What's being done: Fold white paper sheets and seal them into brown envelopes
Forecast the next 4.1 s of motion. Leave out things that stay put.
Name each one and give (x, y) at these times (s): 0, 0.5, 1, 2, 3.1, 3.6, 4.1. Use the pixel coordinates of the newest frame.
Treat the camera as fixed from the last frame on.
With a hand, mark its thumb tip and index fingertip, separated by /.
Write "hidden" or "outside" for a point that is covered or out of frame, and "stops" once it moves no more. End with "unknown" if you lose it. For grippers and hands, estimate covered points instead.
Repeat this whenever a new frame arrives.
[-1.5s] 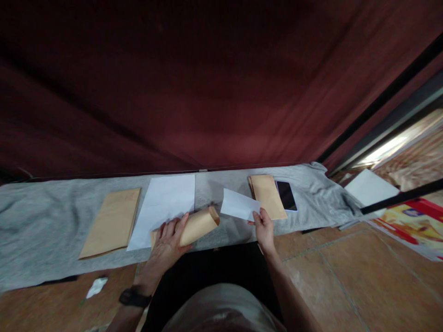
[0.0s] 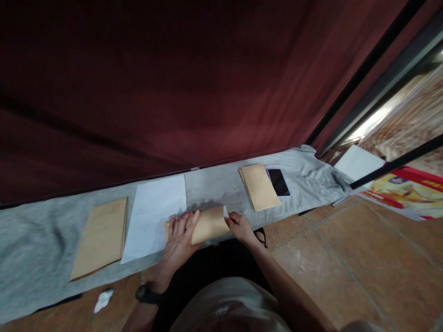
brown envelope: (199, 226) (203, 223) (205, 224) (216, 196) (217, 199) stops
left hand: (200, 237)/(197, 213) (204, 233)/(204, 211) (205, 233)/(204, 211) (215, 217)/(215, 215) unknown
right hand: (224, 219)/(223, 226) (229, 218)/(227, 225) (232, 219)/(232, 219) (236, 210)/(239, 213) (231, 214)/(235, 215) unknown

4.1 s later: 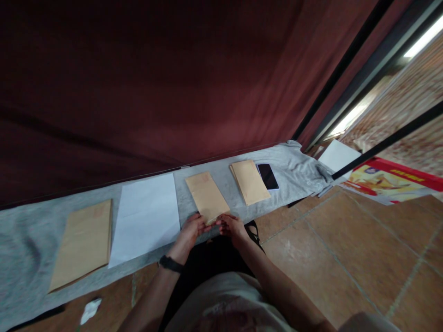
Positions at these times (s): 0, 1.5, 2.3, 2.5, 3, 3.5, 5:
left hand: (207, 220)/(206, 215) (208, 220)/(207, 216) (208, 219)/(205, 216) (208, 220)/(205, 217) (210, 220)/(207, 217) (214, 219)/(209, 218) (217, 195)/(217, 184)

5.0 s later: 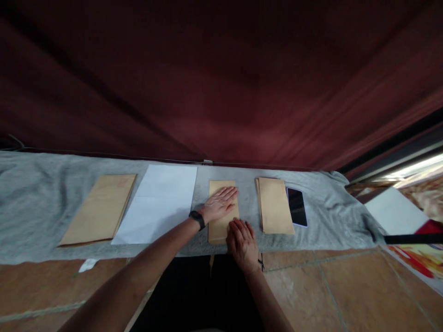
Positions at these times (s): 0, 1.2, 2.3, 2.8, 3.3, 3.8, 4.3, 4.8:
left hand: (234, 207)/(238, 195) (227, 259)/(235, 239) (226, 259)/(235, 240) (227, 255)/(236, 239) (226, 258)/(236, 242) (227, 254)/(234, 240) (218, 247)/(222, 238) (218, 244)/(222, 237)
right hand: (233, 237)/(230, 224) (219, 214)/(213, 204) (227, 222)/(225, 206) (221, 202)/(221, 190) (217, 199)/(215, 188) (229, 229)/(226, 214) (239, 244)/(233, 237) (238, 241)/(234, 236)

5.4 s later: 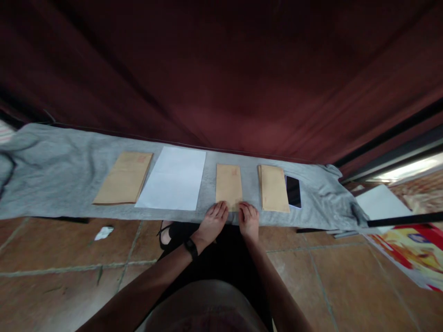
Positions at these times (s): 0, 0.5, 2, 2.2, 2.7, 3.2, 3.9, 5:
left hand: (222, 218)/(230, 209) (226, 227)/(230, 209) (220, 203)/(216, 187) (219, 199)/(217, 185) (235, 192)/(238, 185) (243, 182)/(246, 174) (232, 213)/(238, 199) (223, 222)/(231, 207)
right hand: (240, 212)/(237, 206) (232, 223)/(229, 210) (228, 217)/(230, 205) (229, 216)/(230, 203) (231, 219)/(229, 206) (231, 217)/(229, 204) (231, 218)/(230, 205) (238, 181)/(239, 172)

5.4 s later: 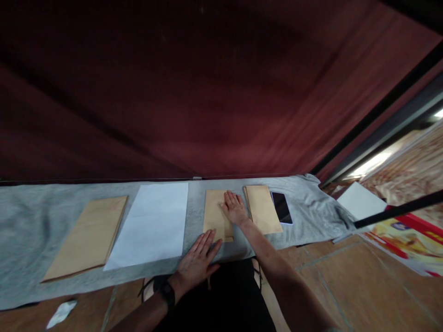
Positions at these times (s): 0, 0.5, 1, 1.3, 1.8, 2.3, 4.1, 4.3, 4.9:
brown envelope: (217, 216) (217, 216) (217, 216) (217, 216) (217, 216) (217, 216) (230, 203) (229, 212) (223, 217)
left hand: (216, 262)/(222, 241) (213, 261)/(222, 241) (215, 264)/(222, 241) (213, 263)/(223, 241) (214, 265)/(222, 242) (212, 267)/(221, 243) (223, 228)/(219, 220) (223, 236)/(222, 230) (217, 240)/(209, 226)
right hand: (222, 205)/(224, 194) (209, 212)/(206, 201) (211, 222)/(205, 214) (220, 204)/(218, 194) (216, 233)/(209, 225) (220, 262)/(218, 242) (236, 230)/(232, 238) (229, 237)/(227, 243) (232, 248)/(227, 242)

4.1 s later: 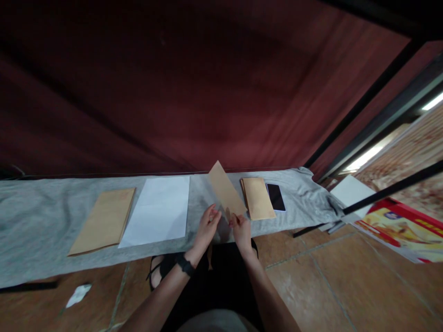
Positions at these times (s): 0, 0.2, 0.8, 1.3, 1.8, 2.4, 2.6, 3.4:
brown envelope: (227, 192) (226, 199) (221, 204) stops
left hand: (220, 212)/(217, 207) (221, 220)/(220, 216) (216, 224)/(209, 214) (215, 216)/(218, 209) (225, 195)/(227, 187) (229, 203)/(233, 194) (229, 207)/(234, 198) (230, 234)/(234, 219)
right hand: (232, 214)/(229, 222) (226, 219)/(224, 225) (229, 229)/(225, 226) (227, 236)/(225, 221) (227, 234)/(225, 219) (227, 234)/(225, 219) (227, 234)/(225, 219) (232, 235)/(231, 220)

